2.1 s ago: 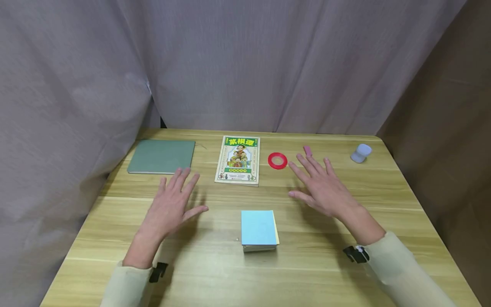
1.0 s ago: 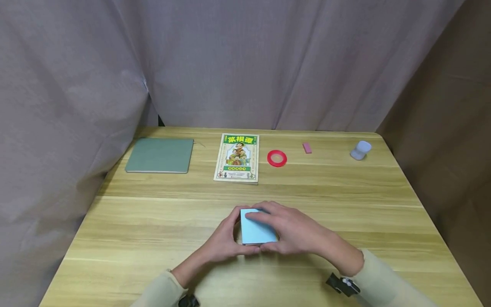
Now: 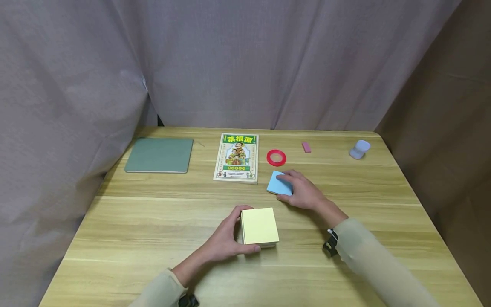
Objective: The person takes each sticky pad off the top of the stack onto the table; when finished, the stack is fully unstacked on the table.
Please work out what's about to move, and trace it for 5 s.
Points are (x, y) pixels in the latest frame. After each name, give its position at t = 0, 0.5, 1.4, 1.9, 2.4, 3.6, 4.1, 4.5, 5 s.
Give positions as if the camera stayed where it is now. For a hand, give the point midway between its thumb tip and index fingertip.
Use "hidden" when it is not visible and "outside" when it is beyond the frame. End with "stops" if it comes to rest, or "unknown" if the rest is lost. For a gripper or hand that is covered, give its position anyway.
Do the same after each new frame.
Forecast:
yellow sticky pad: (259, 226) (259, 226) (259, 227) (276, 199) (307, 171) stops
yellow sticky pad: hidden hidden hidden (258, 228) (258, 228) (258, 228) (258, 228) (267, 216) (332, 164)
right hand: (285, 186) (285, 187) (260, 232) (277, 204) (312, 171) (269, 209) (259, 230) (267, 217) (336, 165)

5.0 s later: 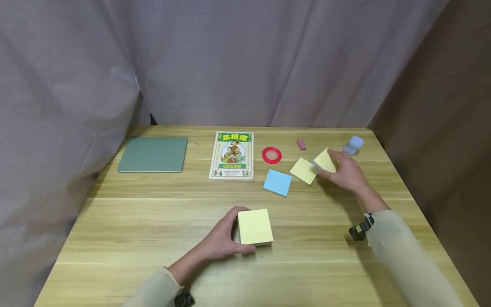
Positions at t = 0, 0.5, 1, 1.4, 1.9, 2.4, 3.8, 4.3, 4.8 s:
yellow sticky pad: (255, 227) (255, 227) (255, 227) (255, 227) (255, 227) (256, 226) (350, 186) (356, 188) (356, 188)
right hand: (330, 162) (336, 164) (334, 163) (301, 175) (257, 229) (256, 228) (353, 185) (318, 187) (261, 229)

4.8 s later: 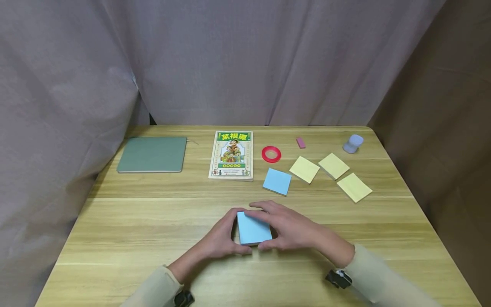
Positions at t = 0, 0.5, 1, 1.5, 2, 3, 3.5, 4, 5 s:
blue sticky pad: (254, 227) (257, 225) (308, 195) (325, 193) stops
pink sticky pad: hidden hidden (254, 228) (254, 228) (254, 228) (254, 228) (266, 223) (299, 210) (304, 209)
right hand: (260, 228) (260, 227) (311, 194) (330, 193) (328, 193) (255, 231) (267, 224) (301, 211) (269, 223)

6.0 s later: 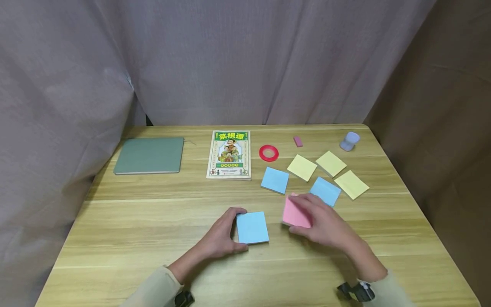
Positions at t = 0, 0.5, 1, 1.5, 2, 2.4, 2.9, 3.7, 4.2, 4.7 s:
pink sticky pad: (298, 212) (367, 211) (368, 209) (373, 211) stops
blue sticky pad: (252, 228) (252, 228) (252, 228) (252, 228) (251, 229) (251, 229) (288, 221) (344, 227) stops
right hand: (297, 212) (369, 207) (370, 204) (305, 206) (251, 231) (252, 229) (288, 220) (345, 225) (340, 218) (266, 229)

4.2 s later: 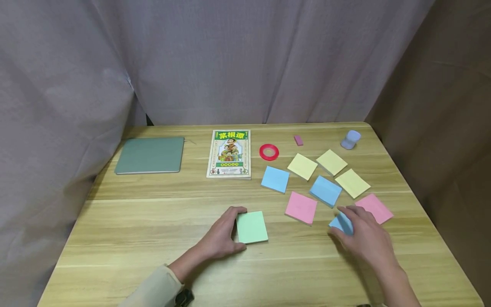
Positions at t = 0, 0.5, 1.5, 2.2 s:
green sticky pad: (252, 227) (252, 227) (274, 230) (294, 244)
right hand: (340, 217) (265, 228) (276, 233) (296, 248)

